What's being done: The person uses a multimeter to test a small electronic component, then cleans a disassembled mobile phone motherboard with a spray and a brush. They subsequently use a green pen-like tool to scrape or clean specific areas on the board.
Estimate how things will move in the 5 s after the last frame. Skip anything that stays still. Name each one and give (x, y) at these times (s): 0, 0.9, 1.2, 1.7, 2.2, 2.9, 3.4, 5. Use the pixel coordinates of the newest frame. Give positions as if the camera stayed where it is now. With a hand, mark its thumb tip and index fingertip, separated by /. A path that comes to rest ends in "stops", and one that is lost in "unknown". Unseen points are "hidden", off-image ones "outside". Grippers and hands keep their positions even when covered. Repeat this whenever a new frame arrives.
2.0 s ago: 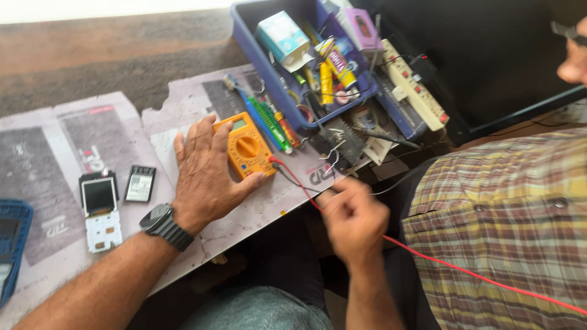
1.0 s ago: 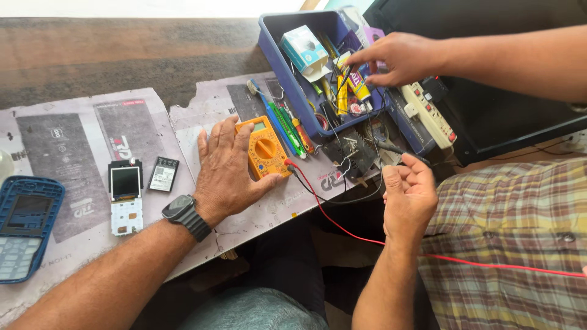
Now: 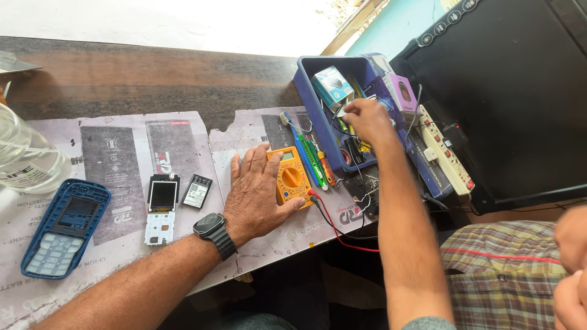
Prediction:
black test probe with lead: (347, 105) (416, 142) (359, 149) (326, 169) (328, 221) (324, 220) (328, 219) hidden
red test probe with lead: hidden hidden (380, 144) (376, 144) (402, 236) (348, 225) (347, 224) hidden
left hand: (301, 203)/(279, 153) (309, 180)/(308, 160) (359, 155)/(360, 152) (328, 169)/(334, 166) (330, 225)/(331, 227) (326, 226)/(328, 220) (326, 228)/(326, 224) outside
right hand: (345, 116)/(347, 110) (398, 144)/(406, 139) (351, 164)/(357, 158) (367, 124)/(370, 122) (395, 241)/(400, 235) (348, 233)/(355, 226) (347, 232)/(354, 224) outside

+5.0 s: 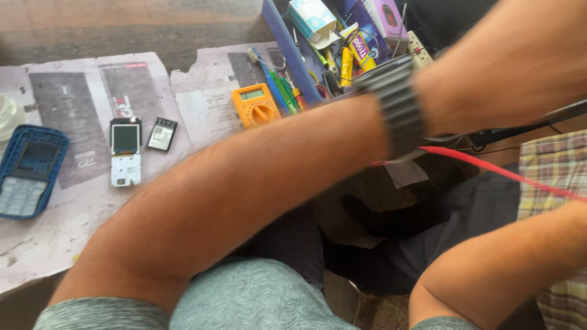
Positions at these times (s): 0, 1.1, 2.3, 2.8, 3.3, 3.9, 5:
orange digital multimeter: (258, 108) (258, 108) (258, 108) (258, 108) (258, 108) (221, 88) (226, 89)
black test probe with lead: hidden (39, 215) (82, 216) (120, 193) (191, 128) (161, 123) (199, 169)
red test probe with lead: hidden (251, 117) (173, 126) (210, 155) (296, 134) (246, 101) (276, 126)
black phone battery: (162, 134) (162, 134) (183, 148) (183, 147) hidden hidden (153, 128)
left hand: outside (73, 202)/(57, 192) (109, 204)/(92, 194) (143, 182)/(132, 170) (216, 130)/(223, 120) (182, 125)/(189, 117) (181, 188)/(214, 158)
right hand: (584, 157)/outside (228, 134)/(237, 104) (183, 155)/(178, 139) (195, 170)/(211, 159) (273, 151)/(288, 130) (218, 122)/(242, 95) (246, 137)/(266, 130)

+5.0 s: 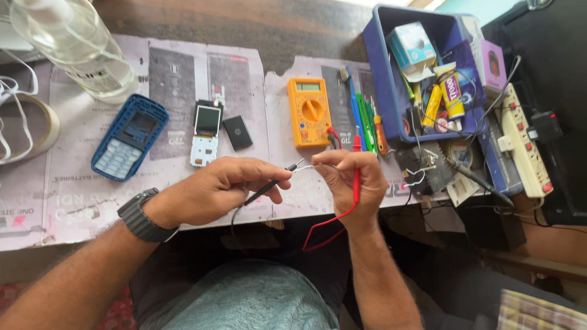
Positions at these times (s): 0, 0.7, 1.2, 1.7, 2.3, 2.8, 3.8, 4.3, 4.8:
black test probe with lead: (271, 184) (261, 173) (263, 173) (268, 171) (276, 170) hidden hidden hidden (266, 176)
red test probe with lead: (357, 167) (333, 178) (327, 182) (319, 190) (381, 203) (363, 202) (359, 194) (386, 197) (388, 196)
short white wire: (305, 167) (292, 170) (284, 172) (285, 186) (300, 181) (311, 177) (308, 174) (305, 167) (302, 161)
left hand: (250, 197)/(288, 179) (255, 182)/(268, 167) (279, 175)/(278, 179) (279, 180)/(282, 178) (287, 177)/(283, 164) (308, 181)/(307, 177) (306, 176)/(303, 180) (289, 162)/(292, 168) (273, 152)/(273, 158)
right hand: (319, 165)/(341, 164) (295, 170)/(317, 169) (290, 176)/(305, 169) (291, 180)/(290, 173) (341, 193)/(335, 192) (316, 183)/(321, 181) (308, 179)/(310, 173) (330, 186)/(330, 167) (317, 188)/(338, 167)

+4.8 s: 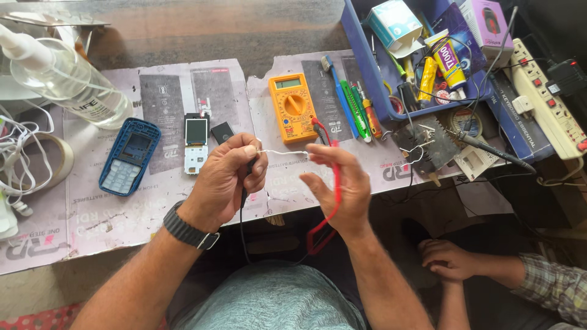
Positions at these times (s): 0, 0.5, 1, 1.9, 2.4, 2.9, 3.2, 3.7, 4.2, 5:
black test probe with lead: (249, 171) (241, 174) (237, 178) hidden hidden hidden (274, 194) hidden hidden hidden
red test probe with lead: (336, 171) (352, 144) (331, 149) stops
short white wire: (283, 152) (276, 150) (297, 150) (288, 176) (282, 184) (302, 177) (313, 173) (324, 161) (313, 154) (309, 156)
left hand: (252, 147)/(253, 153) (244, 148)/(247, 153) (258, 170)/(259, 174) (262, 181)/(262, 168) (275, 193)/(275, 184) (277, 193)/(284, 180) (295, 188)/(295, 181) (278, 164)/(277, 164) (280, 161)/(283, 156) (279, 155)/(285, 161)
right hand: (302, 177)/(320, 152) (356, 133)/(343, 122) (308, 154)/(299, 148) (292, 182)/(293, 177) (283, 188)/(287, 189) (346, 164)/(336, 164) (336, 149)/(325, 147) (301, 167)/(305, 158) (292, 158)/(299, 153) (283, 158)/(291, 155)

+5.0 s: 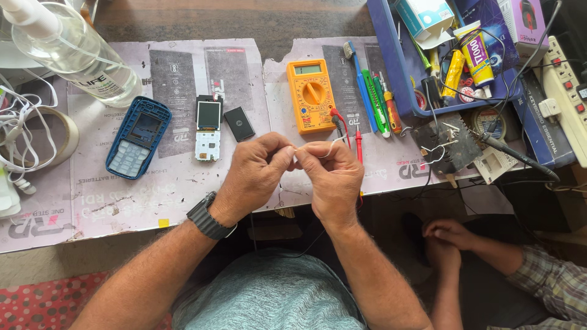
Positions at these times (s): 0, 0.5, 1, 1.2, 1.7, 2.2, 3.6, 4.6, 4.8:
black test probe with lead: hidden hidden hidden (238, 172) (247, 171) (253, 170) (258, 175) hidden hidden
red test probe with lead: (359, 148) (362, 144) (382, 182) (339, 174) (347, 152) (362, 157) (369, 163) (433, 171) (433, 176)
short white wire: (326, 151) (307, 152) (290, 167) (275, 165) (298, 168) (300, 163) (302, 167) (283, 157) (303, 161)
left hand: (294, 148)/(299, 155) (278, 146)/(282, 156) (263, 163)/(261, 172) (250, 163)/(248, 171) (267, 164)/(274, 165) (270, 160)/(276, 161) (276, 165)/(279, 164) (230, 168)/(235, 166) (262, 161)/(266, 161)
right hand: (298, 152)/(307, 149) (364, 143)/(370, 127) (366, 177)/(365, 165) (329, 174)/(329, 166) (362, 148)/(340, 139) (344, 149)/(341, 139) (330, 158)/(344, 152) (340, 159)/(354, 162) (344, 166)/(360, 165)

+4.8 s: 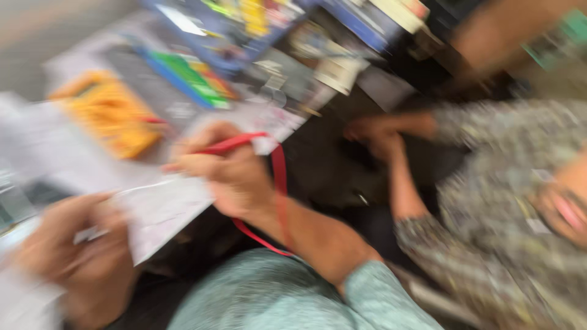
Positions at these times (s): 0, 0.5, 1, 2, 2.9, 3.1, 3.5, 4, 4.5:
black test probe with lead: hidden (115, 215) (119, 211) (115, 206) (173, 200) (177, 174) (185, 119) (167, 128) (155, 128)
red test probe with lead: (225, 145) (240, 149) (236, 150) (267, 144) (225, 213) (258, 204) (227, 148) (213, 149) (199, 141)
short white wire: (147, 186) (166, 182) (169, 181) (162, 178) (170, 183) hidden hidden hidden hidden
left hand: (105, 211)/(111, 208) (127, 195)/(120, 204) (131, 191)/(127, 199) (124, 186)/(128, 192) (147, 156)/(160, 149) (142, 188)/(132, 162) (132, 282)/(112, 298) (43, 292)/(28, 300) (47, 273)/(29, 276)
right hand: (189, 167)/(205, 157) (209, 158)/(220, 144) (208, 161)/(217, 148) (241, 144)/(251, 129) (188, 223)/(194, 191) (216, 185)/(221, 182) (195, 145)/(204, 143) (181, 143)/(187, 140) (166, 140)/(173, 139)

